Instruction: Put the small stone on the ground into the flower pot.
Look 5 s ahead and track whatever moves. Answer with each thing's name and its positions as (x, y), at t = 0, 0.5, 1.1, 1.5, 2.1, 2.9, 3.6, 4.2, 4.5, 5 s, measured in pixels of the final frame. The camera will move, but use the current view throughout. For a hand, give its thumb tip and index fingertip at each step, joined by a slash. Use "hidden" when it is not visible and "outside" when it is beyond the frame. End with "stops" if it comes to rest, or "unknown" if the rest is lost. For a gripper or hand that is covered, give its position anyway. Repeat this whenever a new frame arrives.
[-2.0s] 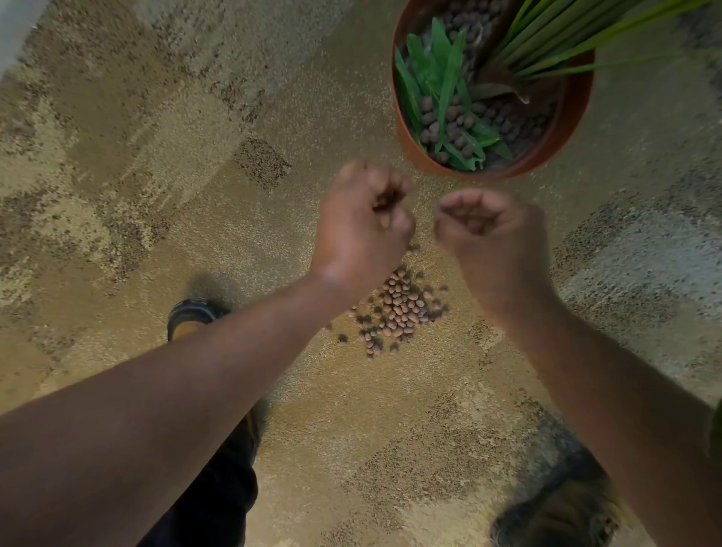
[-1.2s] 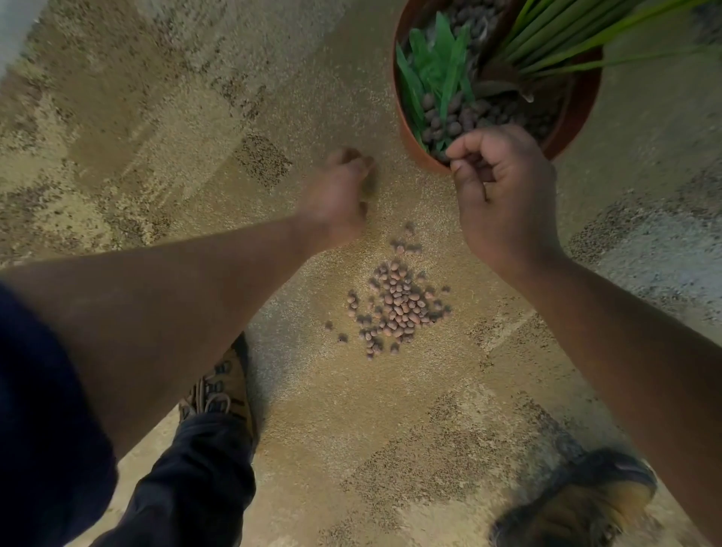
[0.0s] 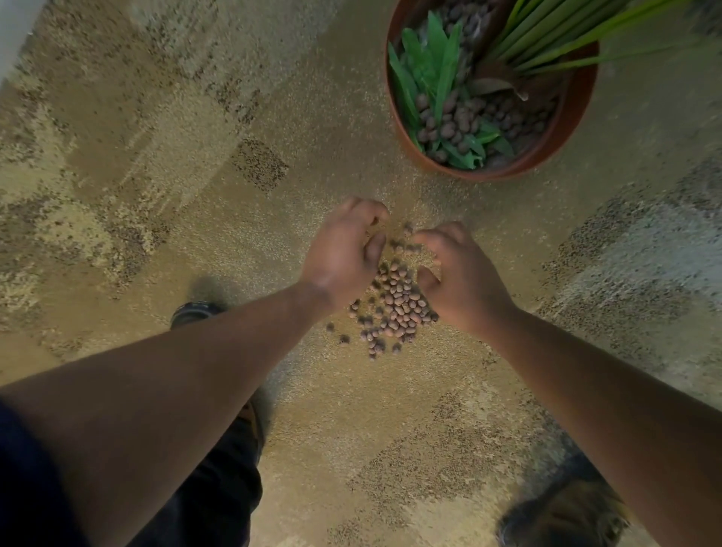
handful of brown pebbles: hidden hidden hidden (393, 246) (449, 144) hidden hidden hidden hidden hidden
handful of brown pebbles: hidden hidden hidden hidden hidden (431, 314) (444, 295) (513, 214) (519, 166) hidden
left hand: (376, 235)/(383, 219) (382, 281)/(396, 265) (378, 295)/(404, 277) (408, 254)/(414, 250) (454, 149)/(456, 139) (375, 316)/(393, 285) (374, 313)/(384, 294) (377, 273)/(394, 267) (469, 161)/(488, 134) (375, 291)/(377, 252)
right hand: (422, 267)/(417, 233) (409, 277)/(403, 260) (423, 295)/(422, 293) (436, 277)/(439, 267) (512, 183)/(520, 165) (429, 316)/(424, 307) (431, 296)/(428, 289) (484, 202)/(483, 192) (495, 163)/(495, 148) (431, 279)/(434, 252)

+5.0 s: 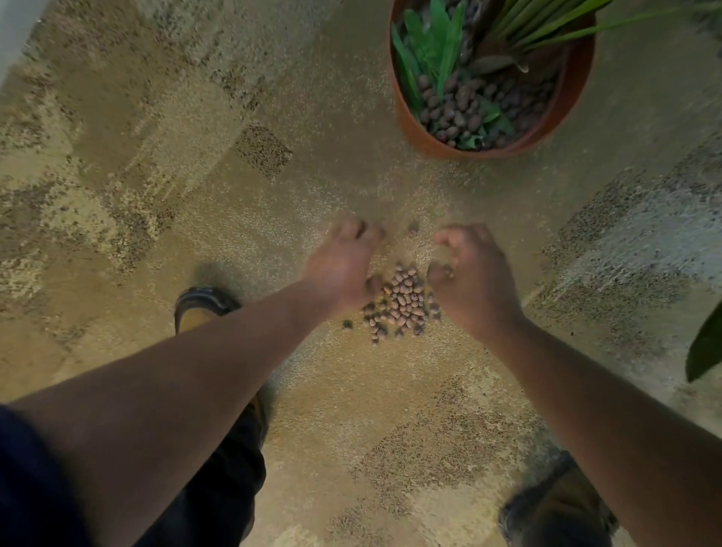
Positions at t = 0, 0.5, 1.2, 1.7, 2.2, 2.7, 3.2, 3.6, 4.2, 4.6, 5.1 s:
handful of brown pebbles: hidden hidden (389, 199) (440, 124) hidden hidden hidden hidden hidden hidden hidden
handful of brown pebbles: hidden (418, 293) (485, 207) (529, 129) hidden hidden hidden hidden hidden hidden hidden
handful of brown pebbles: hidden hidden hidden hidden hidden hidden hidden (494, 180) (521, 183) hidden hidden
left hand: (379, 274)/(380, 235) (363, 312)/(378, 298) (400, 202)/(408, 195) (442, 134)/(440, 115) (361, 341)/(346, 297) (351, 312)/(369, 300) (344, 298)/(365, 300) (428, 152)/(434, 141) (419, 145)/(422, 113) (392, 317)/(403, 274) (389, 302)/(401, 288)
right hand: (433, 260)/(437, 234) (420, 296)/(415, 276) (451, 202)/(456, 192) (496, 117)/(505, 115) (395, 263)/(406, 215) (409, 285)/(397, 265) (413, 289)/(409, 283) (466, 171)/(468, 164) (492, 167)/(494, 158) (416, 302)/(423, 274) (419, 305)/(412, 300)

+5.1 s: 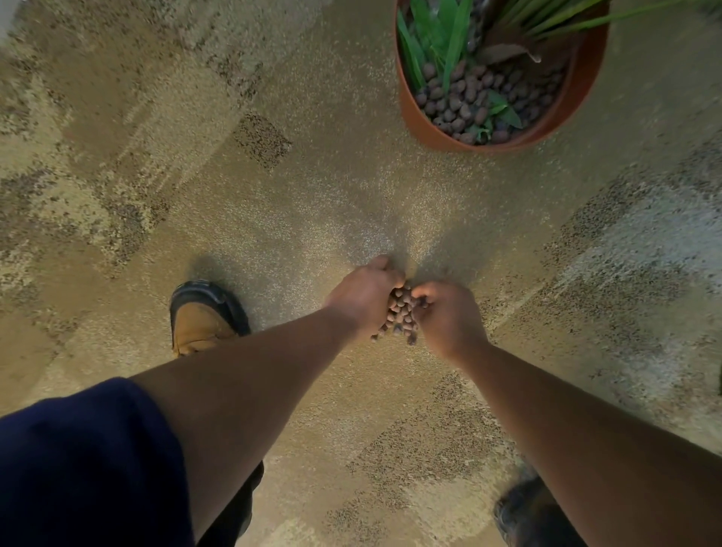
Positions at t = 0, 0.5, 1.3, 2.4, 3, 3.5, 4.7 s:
handful of brown pebbles: hidden hidden hidden hidden (436, 296) (525, 137) hidden
left hand: (388, 298)/(401, 283) (369, 277)/(382, 277) (445, 146)/(452, 97) (391, 321)/(397, 301) (386, 308)/(390, 300) (395, 279)/(406, 282) (388, 346)/(408, 276)
right hand: (419, 302)/(412, 296) (425, 292)/(423, 279) (493, 150)/(503, 112) (413, 303)/(419, 285) (423, 292)/(423, 280) (500, 144)/(521, 123) (407, 321)/(421, 274)

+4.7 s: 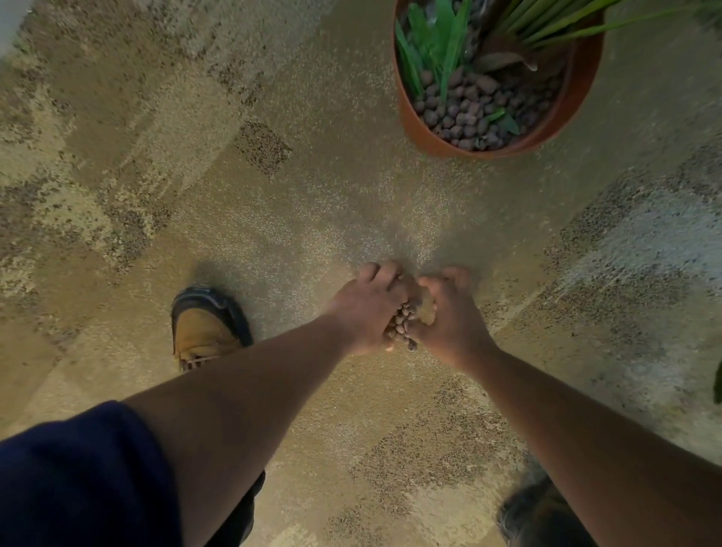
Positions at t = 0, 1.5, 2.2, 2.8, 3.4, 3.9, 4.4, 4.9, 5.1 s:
handful of brown pebbles: hidden hidden hidden hidden (431, 303) (444, 275) (540, 121) (536, 150) hidden
left hand: (389, 350)/(408, 280) (420, 226)/(420, 213) (412, 195)/(417, 190) (380, 316)/(396, 304) (385, 313)/(396, 301) (390, 300)/(399, 287) (452, 118)/(459, 94) (449, 145)/(443, 131) (403, 287)/(407, 239)
right hand: (407, 325)/(421, 279) (435, 260)/(436, 254) (455, 217)/(455, 207) (400, 324)/(397, 308) (416, 304)/(418, 294) (427, 275)/(429, 264) (507, 125)/(515, 109) (496, 129)/(505, 131) (453, 256)/(459, 250)

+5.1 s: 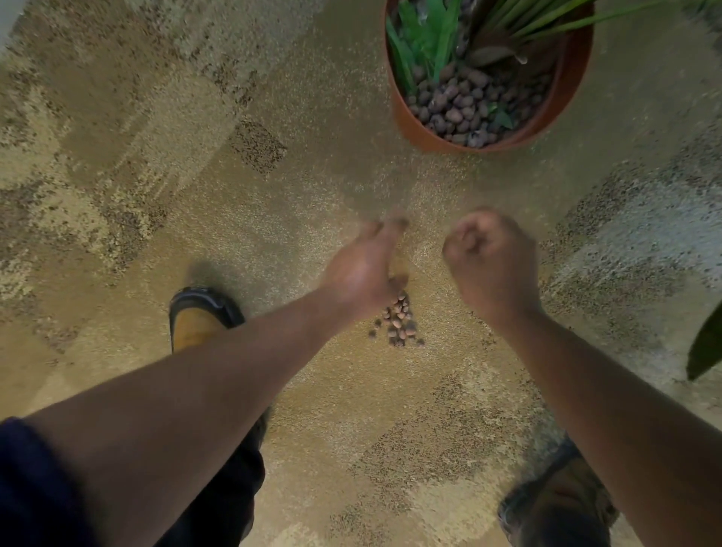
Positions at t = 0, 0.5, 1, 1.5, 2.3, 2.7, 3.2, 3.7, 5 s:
pile of brown clay pebbles: (397, 323) (397, 323) (397, 323) (397, 323) (397, 323) (397, 323) (399, 317) (446, 296) (539, 103)
handful of brown pebbles: hidden hidden (392, 298) (429, 119) hidden hidden hidden hidden hidden
left hand: (399, 283)/(403, 235) (388, 322)/(402, 303) (387, 296)/(398, 292) (444, 121)/(442, 110) (402, 234)/(403, 225) (381, 324)/(390, 305) (365, 329)/(393, 312) (401, 348)/(406, 337) (451, 102)/(466, 90)
right hand: (448, 251)/(454, 245) (401, 328)/(407, 326) (403, 305)/(407, 298) (477, 147)/(488, 136) (421, 260)/(426, 224) (396, 315)/(394, 286) (407, 315)/(402, 313) (433, 307)/(430, 299) (502, 116)/(511, 98)

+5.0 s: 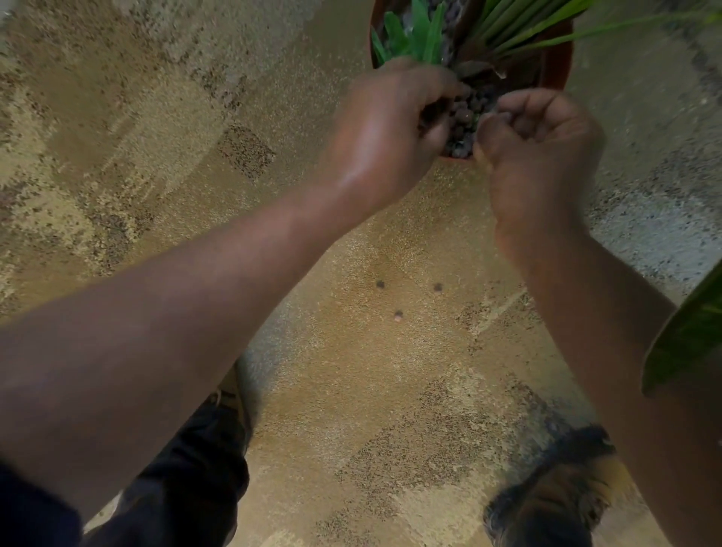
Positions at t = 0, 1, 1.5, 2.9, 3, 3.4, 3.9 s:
left hand: (433, 115)/(448, 102) (371, 297)/(392, 283) (369, 301)/(379, 307) (312, 221)/(311, 220) (302, 207)/(298, 206) (378, 150)/(374, 162) (420, 132)/(410, 95)
right hand: (483, 129)/(492, 111) (402, 317)/(410, 302) (411, 314)/(399, 308) (468, 145)/(469, 142) (468, 137)/(467, 131) (476, 137)/(480, 119) (447, 195)/(490, 125)

